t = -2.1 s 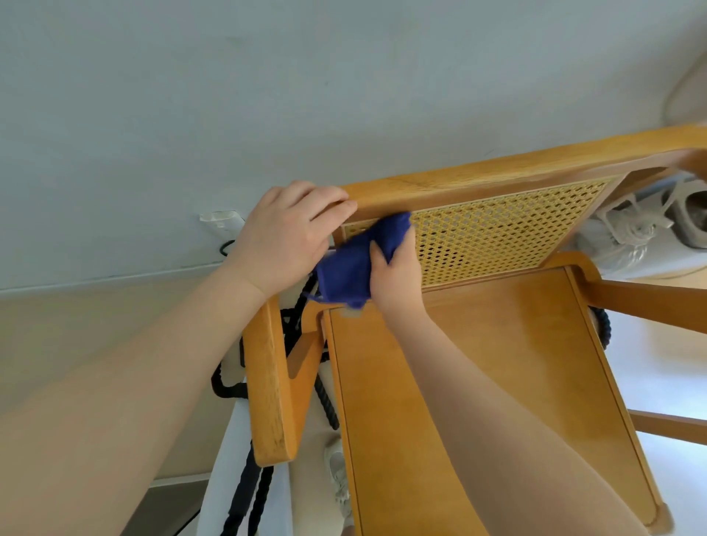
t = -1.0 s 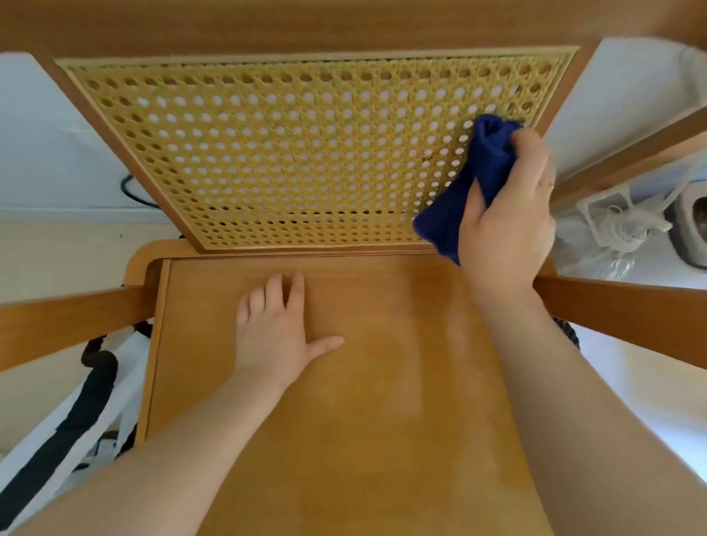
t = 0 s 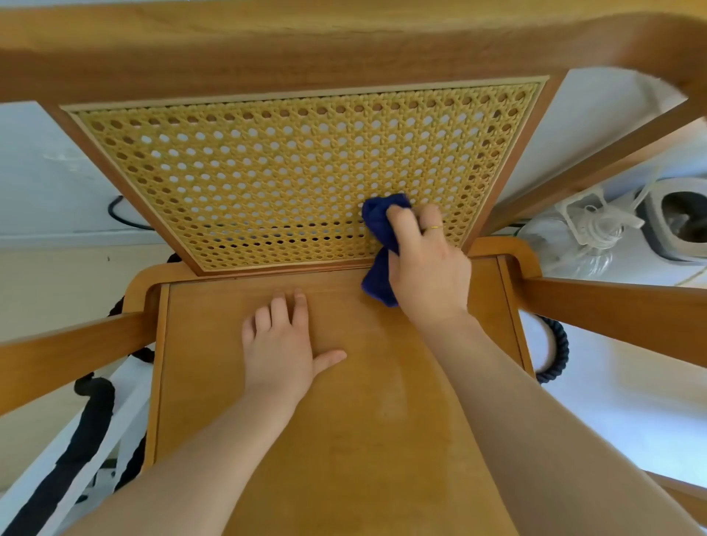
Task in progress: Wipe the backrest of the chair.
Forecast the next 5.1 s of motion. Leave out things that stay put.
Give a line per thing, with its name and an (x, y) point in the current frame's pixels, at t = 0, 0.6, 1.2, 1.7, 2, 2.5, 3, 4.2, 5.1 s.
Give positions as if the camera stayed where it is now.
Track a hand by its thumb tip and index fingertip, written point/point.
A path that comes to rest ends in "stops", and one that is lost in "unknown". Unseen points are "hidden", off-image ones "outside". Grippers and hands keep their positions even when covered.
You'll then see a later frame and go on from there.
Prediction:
dark blue cloth: (382, 243) (388, 234) (418, 226) (429, 222) (440, 231) (415, 255) (379, 152) (332, 210) (273, 151)
left hand: (348, 345)/(299, 281) (344, 359)/(291, 312) (349, 344)/(297, 283) (349, 343)/(297, 280) (350, 342)/(299, 278) (349, 343)/(299, 279) (351, 342)/(301, 278) (306, 322)/(300, 295) (242, 302)/(240, 259)
right hand: (396, 250)/(398, 214) (409, 246)/(403, 208) (437, 229)/(431, 189) (421, 232)/(432, 210) (429, 225)/(438, 207) (418, 264)/(402, 251) (398, 144)/(376, 113) (351, 208)/(321, 189) (296, 135)/(255, 113)

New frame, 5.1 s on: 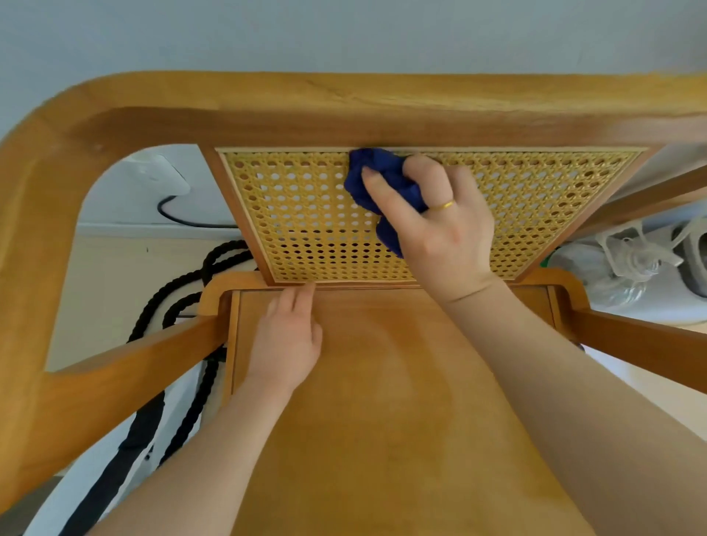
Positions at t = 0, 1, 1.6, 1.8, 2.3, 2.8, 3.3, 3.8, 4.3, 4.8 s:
dark blue cloth: (382, 193) (380, 287) (326, 235) (354, 290) (271, 236) (234, 189) (293, 282) (327, 187) (284, 190) (390, 192)
left hand: (312, 316)/(310, 275) (292, 342)/(299, 305) (293, 328)/(295, 285) (290, 341)/(296, 298) (263, 322)/(256, 281) (257, 317)/(257, 282) (264, 331)/(260, 299) (288, 325)/(265, 284) (292, 323)/(266, 282) (365, 346)/(354, 278)
right hand: (403, 180)/(374, 161) (372, 306)/(352, 295) (332, 237)/(300, 231) (339, 301)/(321, 291) (297, 237)/(262, 230) (244, 168)/(217, 153) (312, 278)/(286, 265) (347, 181)/(333, 145) (307, 187)/(280, 155) (388, 218)/(396, 173)

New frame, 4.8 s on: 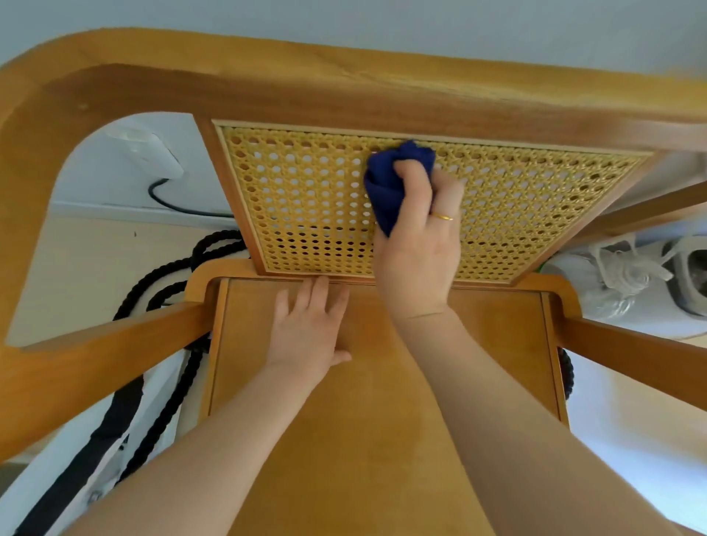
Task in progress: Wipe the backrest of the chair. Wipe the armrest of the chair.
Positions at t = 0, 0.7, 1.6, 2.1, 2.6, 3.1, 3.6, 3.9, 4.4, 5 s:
dark blue cloth: (391, 183) (373, 206) (592, 211) (580, 219) (476, 292) (484, 299) (400, 362) (390, 386) outside outside
left hand: (355, 343)/(347, 273) (386, 337)/(359, 286) (412, 334)/(385, 281) (415, 341)/(386, 280) (413, 338)/(386, 280) (413, 333)/(385, 279) (370, 328)/(379, 292) (352, 373)/(375, 284) unknown
right hand: (387, 210)/(398, 163) (393, 212)/(375, 188) (597, 219)/(625, 170) (584, 224)/(599, 175) (484, 313)/(480, 285) (500, 315)/(491, 281) (392, 331)/(384, 318) (374, 338)/(369, 343) (39, 255)/(16, 305) outside

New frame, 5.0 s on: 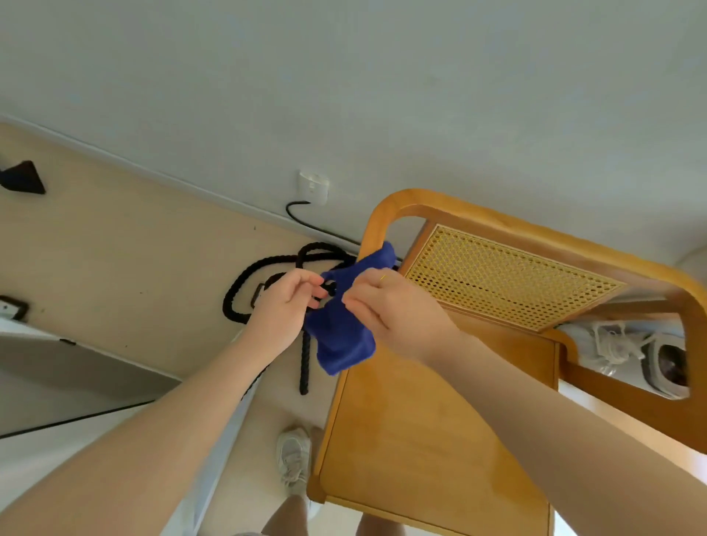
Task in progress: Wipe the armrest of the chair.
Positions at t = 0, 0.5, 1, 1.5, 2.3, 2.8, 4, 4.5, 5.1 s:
dark blue cloth: (345, 309) (345, 282) (371, 227) (408, 227) (486, 252) (640, 304) (652, 384) (651, 349) (681, 485)
left hand: (306, 282)/(325, 282) (294, 281)/(305, 273) (345, 273)/(347, 266) (379, 264)/(353, 257) (442, 252)/(441, 206) (557, 248)/(566, 219) (603, 259)/(596, 245) (590, 279)/(609, 239) (574, 344)/(573, 311)
right hand: (345, 301)/(347, 309) (338, 258)/(348, 250) (377, 272)/(334, 254) (405, 214)/(385, 189) (469, 226)/(475, 204) (658, 290)/(665, 271) (691, 382)/outside (688, 334)/outside outside

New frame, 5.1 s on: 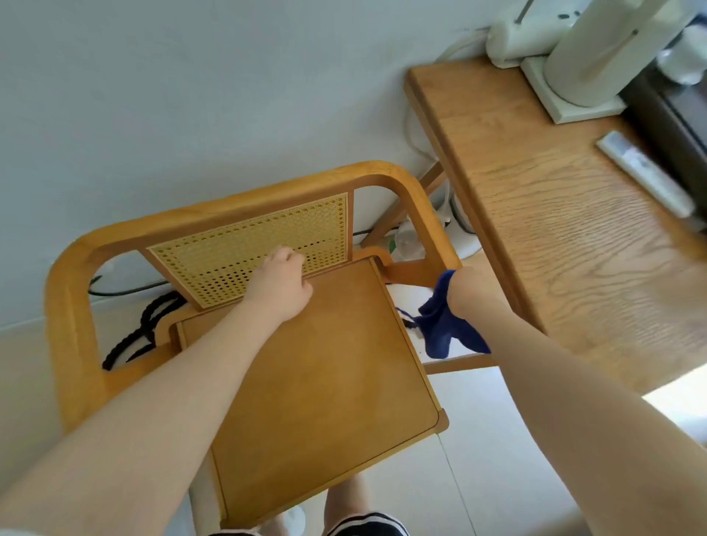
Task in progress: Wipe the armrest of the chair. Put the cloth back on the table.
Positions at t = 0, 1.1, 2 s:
dark blue cloth: (445, 320) (429, 340) (655, 235)
left hand: (307, 277)/(301, 248) (457, 277)/(460, 281) (620, 216)/(617, 217)
right hand: (453, 289)/(454, 291) (473, 289)/(439, 299) (675, 226)/(667, 209)

